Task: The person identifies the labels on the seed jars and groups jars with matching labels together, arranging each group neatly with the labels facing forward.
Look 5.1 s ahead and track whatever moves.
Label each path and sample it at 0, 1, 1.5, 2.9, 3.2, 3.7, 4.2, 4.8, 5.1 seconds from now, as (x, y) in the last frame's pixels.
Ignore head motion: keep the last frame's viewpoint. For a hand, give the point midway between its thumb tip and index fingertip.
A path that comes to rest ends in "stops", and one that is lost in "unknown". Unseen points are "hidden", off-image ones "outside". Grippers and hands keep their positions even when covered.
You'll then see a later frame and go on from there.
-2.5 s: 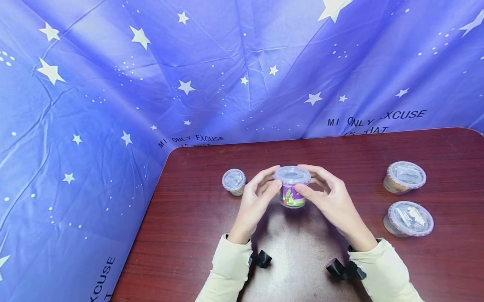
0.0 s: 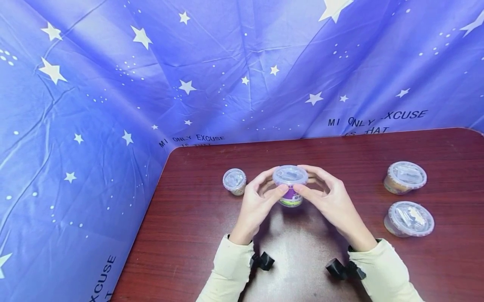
clear seed jar with purple label: (290, 185) (289, 188) (289, 186) (270, 187) (264, 190) (251, 198) (241, 205) (236, 208) (236, 209)
left hand: (288, 178) (285, 177) (283, 175) (265, 179) (259, 183) (247, 191) (239, 199) (234, 204) (234, 206)
right hand: (301, 177) (303, 177) (303, 176) (279, 180) (272, 184) (258, 193) (249, 202) (242, 208) (242, 210)

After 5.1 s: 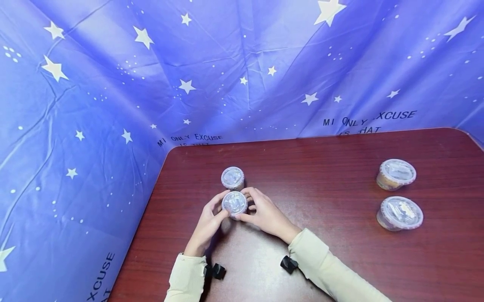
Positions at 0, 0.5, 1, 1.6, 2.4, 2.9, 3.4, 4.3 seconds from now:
left hand: (233, 203) (227, 198) (221, 189) (241, 187) (280, 193) (296, 196) (315, 198) (344, 196)
right hand: (240, 206) (242, 203) (252, 195) (267, 190) (300, 194) (322, 195) (341, 199) (384, 197)

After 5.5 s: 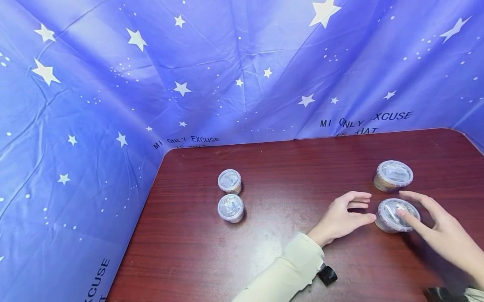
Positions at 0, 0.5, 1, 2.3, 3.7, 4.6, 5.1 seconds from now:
clear seed jar with purple label: (396, 216) (397, 216) (396, 216) (370, 204) (332, 195) (307, 192) (300, 191)
left hand: (379, 209) (390, 214) (389, 214) (362, 198) (323, 188) (297, 184) (296, 184)
right hand: (407, 203) (401, 208) (400, 208) (377, 201) (336, 187) (319, 180) (310, 181)

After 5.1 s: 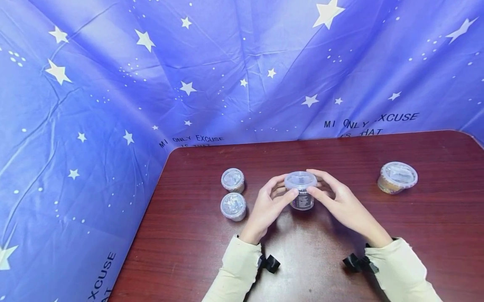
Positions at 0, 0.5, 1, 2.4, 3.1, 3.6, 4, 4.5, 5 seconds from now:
clear seed jar with purple label: (301, 190) (297, 191) (297, 192) (291, 188) stops
left hand: (298, 184) (296, 184) (294, 183) (290, 181) stops
right hand: (312, 180) (309, 182) (308, 182) (306, 179) (301, 181) stops

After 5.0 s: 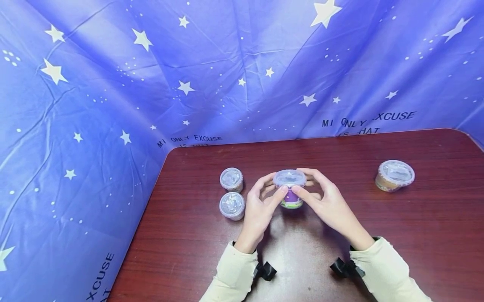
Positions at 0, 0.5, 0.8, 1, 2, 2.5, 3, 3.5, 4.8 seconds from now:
clear seed jar with purple label: (290, 189) (289, 189) (290, 192) (290, 190) (288, 190) (288, 190) (277, 187) (270, 192) (270, 203)
left hand: (286, 182) (283, 180) (284, 180) (283, 180) (284, 181) (284, 181) (273, 180) (265, 186) (267, 200)
right hand: (300, 180) (301, 179) (299, 181) (298, 181) (298, 179) (297, 180) (287, 181) (278, 187) (277, 204)

